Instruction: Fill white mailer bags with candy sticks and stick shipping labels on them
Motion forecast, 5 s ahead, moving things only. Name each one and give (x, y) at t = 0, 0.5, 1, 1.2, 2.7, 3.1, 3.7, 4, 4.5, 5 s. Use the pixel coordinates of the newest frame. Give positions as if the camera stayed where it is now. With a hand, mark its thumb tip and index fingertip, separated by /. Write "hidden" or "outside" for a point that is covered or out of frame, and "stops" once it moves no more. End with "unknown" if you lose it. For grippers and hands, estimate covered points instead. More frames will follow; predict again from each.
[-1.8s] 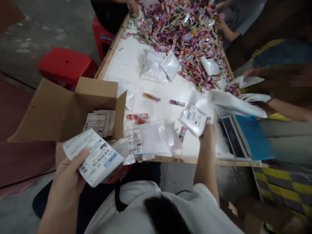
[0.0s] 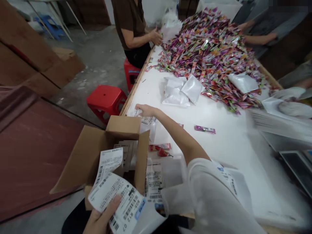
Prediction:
strip of shipping labels: (119, 201) (120, 201) (104, 220) (127, 215) hidden hidden (117, 189) (119, 194) (109, 208) (102, 194)
white mailer bag: (147, 125) (146, 121) (211, 178) (208, 196) stops
white mailer bag: (192, 88) (192, 88) (192, 88) (192, 88) (192, 88) (192, 88) (185, 119) (199, 126) (199, 137) (199, 137)
white mailer bag: (175, 84) (175, 84) (175, 84) (175, 84) (175, 84) (173, 83) (160, 108) stops
white mailer bag: (175, 98) (175, 98) (175, 98) (175, 98) (175, 98) (171, 99) (164, 137) stops
left hand: (122, 194)/(118, 188) (123, 194)/(119, 186) (108, 209)/(111, 193) (129, 230)/(129, 207) unknown
right hand: (139, 114)/(136, 108) (146, 119)/(149, 110) (228, 166)/(236, 161) (217, 192)/(232, 172) (177, 86)/(182, 78) (170, 90)/(177, 87) (190, 130)/(185, 120) (225, 128)/(225, 120) outside (217, 101)/(219, 99)

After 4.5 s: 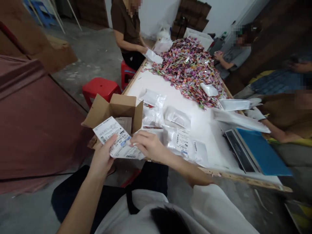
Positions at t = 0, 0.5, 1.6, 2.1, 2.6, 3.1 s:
strip of shipping labels: (116, 139) (110, 134) (127, 143) (119, 151) (119, 144) (119, 149)
left hand: (120, 135)/(118, 132) (122, 139)/(116, 136) (133, 142)/(133, 136) (121, 145)/(123, 142) (121, 141)/(121, 144) (120, 142)/(118, 141)
right hand: (132, 144)/(125, 146) (185, 90)/(187, 90) (131, 138)/(129, 117) (141, 158)/(131, 164) unknown

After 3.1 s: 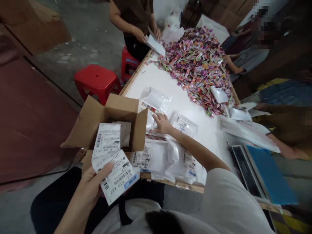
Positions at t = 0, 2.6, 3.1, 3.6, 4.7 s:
strip of shipping labels: (115, 172) (131, 155) (136, 158) (128, 161) hidden
white mailer bag: (155, 124) hidden (165, 132) stops
left hand: (117, 163)/(115, 159) (125, 164)/(126, 155) (131, 187)/(135, 165) (121, 168)/(126, 157) unknown

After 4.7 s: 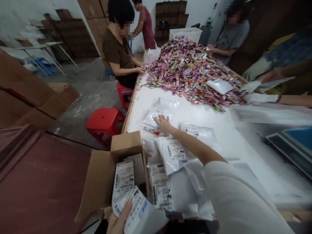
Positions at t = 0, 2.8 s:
right hand: (155, 130)/(154, 117) (167, 99)/(171, 97)

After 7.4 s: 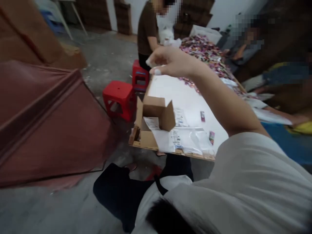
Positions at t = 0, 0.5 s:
right hand: (163, 56)/(157, 62) (193, 135)/(193, 126)

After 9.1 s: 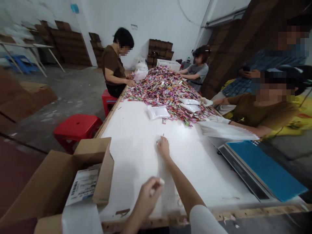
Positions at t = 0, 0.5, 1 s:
left hand: (160, 183)/(161, 185) (154, 146)/(150, 141) (152, 144)/(147, 140)
right hand: (159, 142)/(160, 136) (164, 129)/(163, 122) (148, 118)/(146, 118)

